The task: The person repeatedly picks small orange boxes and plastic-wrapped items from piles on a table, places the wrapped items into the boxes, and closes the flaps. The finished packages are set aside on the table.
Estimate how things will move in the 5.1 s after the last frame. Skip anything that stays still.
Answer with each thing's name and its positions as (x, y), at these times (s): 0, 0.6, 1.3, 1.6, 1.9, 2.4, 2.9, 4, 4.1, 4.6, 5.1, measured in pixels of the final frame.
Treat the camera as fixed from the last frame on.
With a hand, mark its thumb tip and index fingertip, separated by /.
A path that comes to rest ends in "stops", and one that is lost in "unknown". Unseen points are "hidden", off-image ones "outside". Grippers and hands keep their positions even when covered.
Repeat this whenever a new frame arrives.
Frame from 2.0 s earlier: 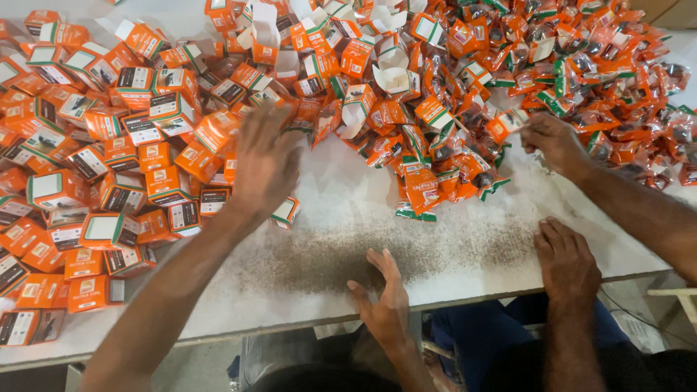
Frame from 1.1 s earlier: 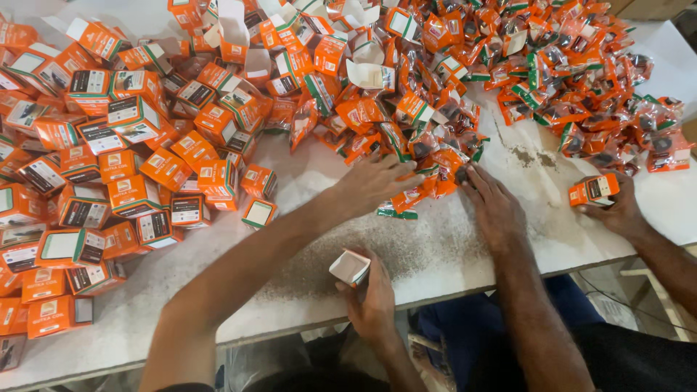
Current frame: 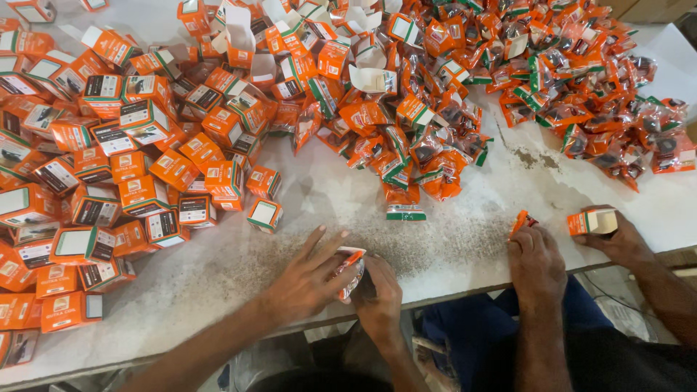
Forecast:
small orange box: (353, 274) (340, 268) (344, 270) (343, 278) (350, 272) (338, 258) (179, 106) stops
small orange box: (262, 72) (262, 72) (262, 72) (262, 72) (262, 72) (262, 72) (260, 67) (347, 273) (346, 271) (349, 265) (347, 266)
orange plastic-wrapped item: (404, 203) (404, 203) (404, 203) (404, 203) (404, 203) (404, 203) (404, 203) (370, 217) (340, 209) (345, 271) (343, 268)
left hand: (341, 288)/(357, 266) (343, 262)/(341, 258) (346, 268)/(350, 258) (340, 296)/(350, 273) (341, 290)/(348, 274) (307, 279)/(333, 259) (260, 69)/(244, 46) (359, 222)/(379, 203) (342, 221)/(348, 199) (332, 289)/(350, 272) (349, 285)/(345, 263)
right hand: (350, 284)/(361, 258) (341, 284)/(366, 257) (342, 288)/(351, 266) (348, 285)/(363, 267) (341, 285)/(368, 272) (338, 286)/(370, 255) (333, 285)/(363, 253) (339, 291)/(360, 258) (338, 292)/(361, 262) (347, 289)/(355, 263) (343, 293)/(356, 264)

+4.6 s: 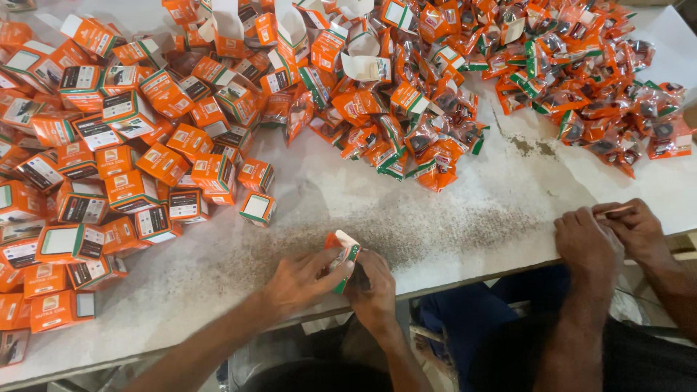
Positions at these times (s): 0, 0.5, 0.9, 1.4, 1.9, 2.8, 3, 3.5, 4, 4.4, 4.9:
small orange box: (346, 256) (344, 256) (343, 263) (340, 263) (334, 263) (340, 260) (343, 267) (344, 266) (311, 233) (126, 149) (126, 149)
small orange box: (285, 69) (285, 69) (285, 69) (285, 69) (285, 69) (285, 69) (285, 69) (285, 69) (285, 69) (274, 66) (369, 220)
left hand: (330, 280)/(347, 262) (346, 275)/(341, 254) (349, 261)/(331, 246) (338, 265)/(332, 249) (333, 263)/(328, 254) (336, 260)/(337, 253) (335, 281)/(347, 261) (325, 289)/(337, 279) (293, 259)/(309, 238) (259, 94)/(257, 56) (337, 233)/(348, 213)
right hand: (344, 280)/(352, 254) (340, 284)/(353, 254) (334, 281)/(353, 257) (333, 284)/(354, 255) (336, 282)/(345, 259) (337, 280)/(345, 266) (338, 280)/(350, 267) (337, 278)/(360, 270) (333, 281)/(358, 255) (333, 277)/(357, 252) (352, 269)/(385, 237)

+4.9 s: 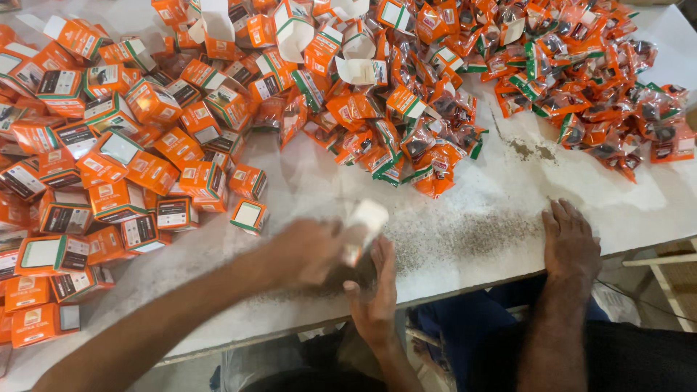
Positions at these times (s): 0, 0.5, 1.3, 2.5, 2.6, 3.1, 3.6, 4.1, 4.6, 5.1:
small orange box: (363, 231) (341, 269) (343, 262) (335, 271) (333, 273) (336, 271) (333, 283) (339, 279) (188, 182) (175, 147)
orange plastic-wrapped item: (293, 119) (297, 117) (338, 277) (335, 277) (334, 276) hidden hidden hidden hidden hidden
left hand: (330, 243)/(342, 222) (298, 157)/(312, 127) (322, 286)/(331, 273) (327, 281)/(325, 256) (329, 276)/(323, 256) (326, 272)/(328, 265) (328, 301)/(338, 282) (317, 303)/(333, 293) (202, 197)/(218, 171) (62, 107)/outside
right hand: (345, 282)/(380, 248) (334, 286)/(359, 252) (341, 291)/(350, 263) (331, 294)/(352, 265) (334, 290)/(359, 263) (332, 296)/(337, 272) (335, 291)/(348, 278) (338, 291)/(356, 282) (326, 293)/(357, 261) (322, 292)/(346, 264)

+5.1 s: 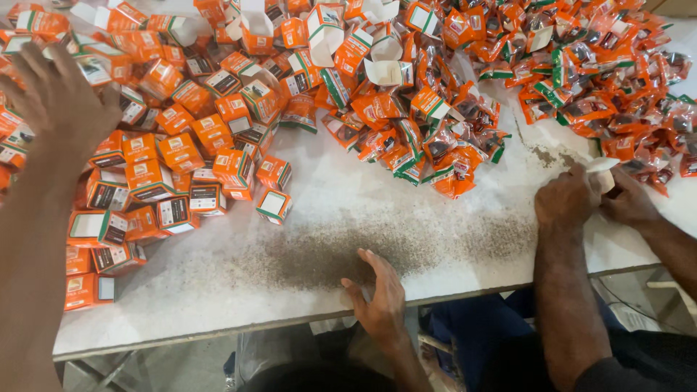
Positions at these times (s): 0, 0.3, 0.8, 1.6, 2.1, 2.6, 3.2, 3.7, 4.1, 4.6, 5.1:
small orange box: (325, 36) (325, 36) (350, 151) (350, 265) (360, 271) (355, 258) (352, 258) (345, 259) (344, 260) (349, 263) (348, 268)
orange plastic-wrapped item: (341, 131) (341, 131) (338, 136) (334, 143) (345, 269) (351, 261) (348, 266) (345, 262) hidden hidden hidden
left hand: (115, 91)/(61, 59) (246, 56)/(230, 19) (331, 134)/(337, 124) (331, 165)/(328, 137) (339, 287)/(332, 270) (336, 290)/(347, 272) (344, 264)/(344, 257) (346, 255)/(335, 247) (331, 259)/(334, 261) (340, 260)/(350, 247) (338, 285)/(340, 275)
right hand: (343, 278)/(368, 252) (343, 277)/(366, 251) (350, 279)/(391, 240) (345, 282)/(367, 251) (347, 282)/(361, 256) (350, 278)/(357, 252) (343, 283)/(354, 257) (340, 278)/(364, 251) (339, 280)/(348, 254) (341, 281)/(352, 259) (339, 281)/(366, 263)

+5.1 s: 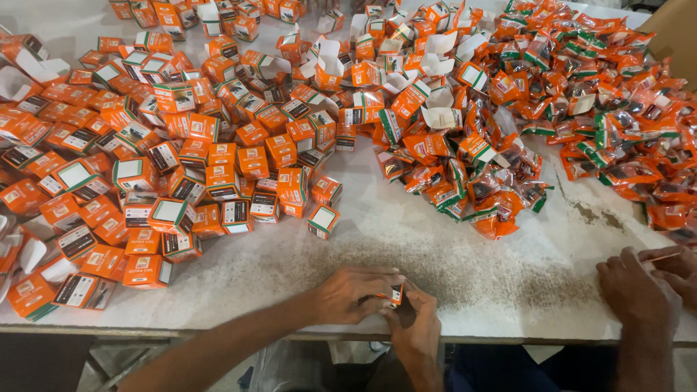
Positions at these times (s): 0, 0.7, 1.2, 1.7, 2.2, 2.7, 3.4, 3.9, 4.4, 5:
small orange box: (393, 294) (310, 187) (226, 134) stops
small orange box: (271, 70) (271, 70) (307, 79) (416, 288) (401, 291) (400, 292) (409, 307) (403, 278) (401, 275) (401, 283)
orange plastic-wrapped item: (391, 164) (391, 164) (391, 164) (391, 164) (392, 169) (392, 275) (403, 296) (401, 283) (401, 286) (398, 293)
left hand: (386, 307)/(388, 298) (318, 218)/(329, 198) (338, 94)/(325, 77) (407, 249)/(407, 240) (390, 194)/(405, 182) (377, 295)/(392, 273) (384, 331)/(402, 315) (389, 308)/(403, 289) (392, 299)/(396, 273) (390, 307)/(394, 285)
right hand: (382, 307)/(411, 292) (378, 306)/(415, 274) (379, 301)/(409, 274) (397, 296)/(419, 271) (389, 307)/(417, 279) (385, 309)/(410, 285) (399, 315)/(405, 285) (390, 312)/(407, 285) (381, 310)/(407, 284) (383, 305)/(412, 278)

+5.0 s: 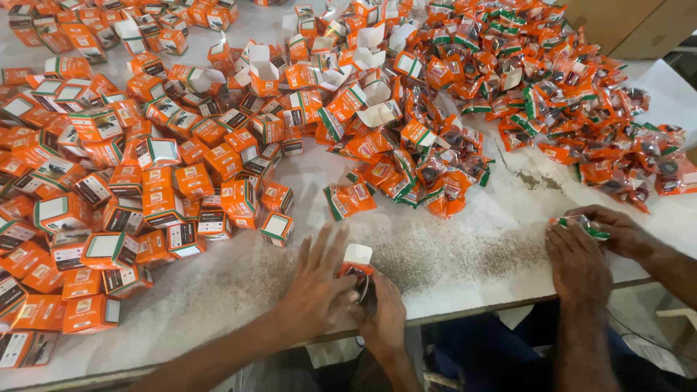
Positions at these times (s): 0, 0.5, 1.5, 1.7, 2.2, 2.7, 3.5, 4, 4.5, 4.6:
small orange box: (357, 272) (356, 271) (354, 276) (359, 282) (357, 286) (357, 291) hidden hidden hidden hidden
small orange box: (346, 103) (346, 103) (346, 103) (346, 103) (346, 103) (346, 103) (350, 101) (398, 268) (350, 278) (351, 278)
left hand: (351, 297)/(352, 276) (349, 293)/(354, 276) (355, 275)/(356, 272) (349, 280)/(362, 266) (347, 301)/(352, 290) (335, 322)/(347, 310) (353, 121)/(346, 84) (375, 279)/(379, 260) (357, 208)/(363, 191) (342, 231)/(351, 211)
right hand: (347, 297)/(371, 266) (343, 302)/(371, 265) (349, 301)/(359, 280) (349, 303)/(360, 282) (346, 301)/(375, 287) (350, 302)/(376, 283) (345, 301)/(376, 264) (376, 287)/(386, 262) (348, 296)/(369, 270) (346, 296)/(366, 270)

